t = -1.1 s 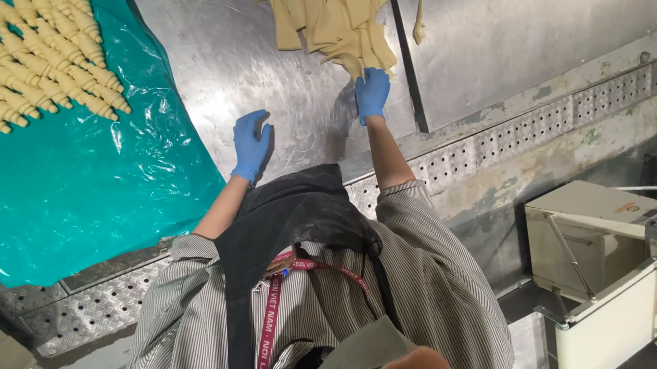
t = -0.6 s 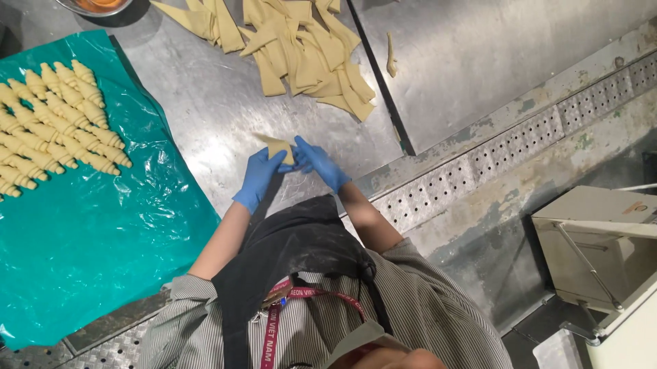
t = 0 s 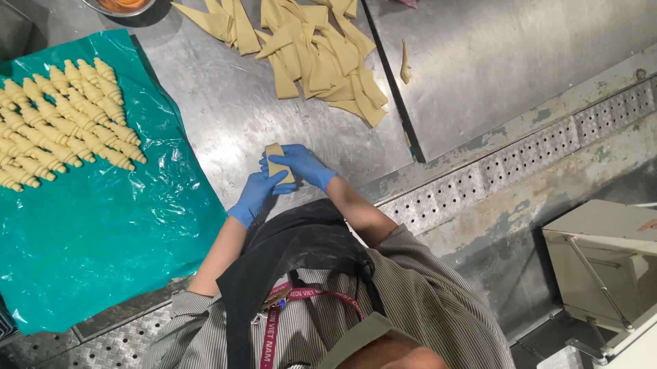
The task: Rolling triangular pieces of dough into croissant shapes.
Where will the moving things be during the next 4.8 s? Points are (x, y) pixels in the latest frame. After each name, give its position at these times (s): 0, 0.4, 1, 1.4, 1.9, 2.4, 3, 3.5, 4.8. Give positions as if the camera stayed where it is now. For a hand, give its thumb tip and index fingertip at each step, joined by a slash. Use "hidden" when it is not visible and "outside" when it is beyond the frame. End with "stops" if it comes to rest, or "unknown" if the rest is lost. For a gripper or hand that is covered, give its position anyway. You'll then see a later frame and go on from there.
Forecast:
triangular piece of dough: (278, 164) (270, 156) (271, 149) (271, 154) (272, 159) (271, 152) (277, 154) (284, 155) (288, 147)
left hand: (283, 172)/(288, 173) (281, 179)/(284, 182) (284, 178)/(287, 184) (288, 180)/(286, 191) (282, 194)/(269, 184) (282, 183)/(278, 179) (284, 181)/(278, 177) (288, 180)/(282, 176) (296, 171)/(296, 164)
right hand: (270, 158)/(266, 154) (257, 121)/(253, 123) (251, 95)/(249, 96) (244, 91)/(243, 87) (287, 170)/(285, 162) (283, 183)/(282, 177) (291, 178)/(291, 173) (295, 174)/(297, 169) (298, 153)/(297, 152)

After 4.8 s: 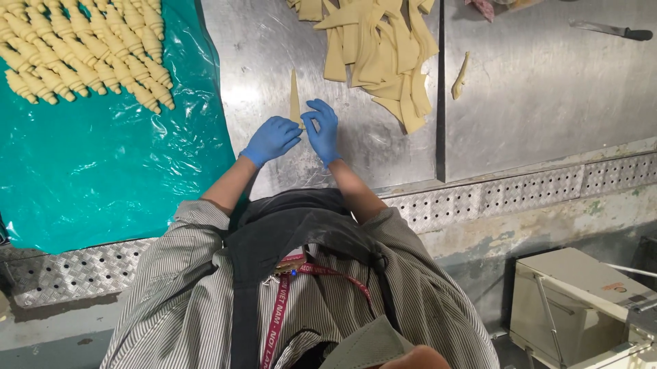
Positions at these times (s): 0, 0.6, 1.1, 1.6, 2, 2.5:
triangular piece of dough: (296, 111) (302, 114) (277, 133) (207, 183) (168, 227) (121, 251)
left hand: (298, 139)/(300, 131) (294, 108)/(298, 96) (268, 134)/(274, 113) (206, 194)/(203, 168) (158, 240)/(147, 220) (100, 269)/(103, 248)
right hand: (304, 120)/(304, 119) (311, 120)/(307, 116) (303, 130)/(304, 114) (229, 176)/(225, 163) (187, 209)/(179, 202) (138, 241)/(130, 230)

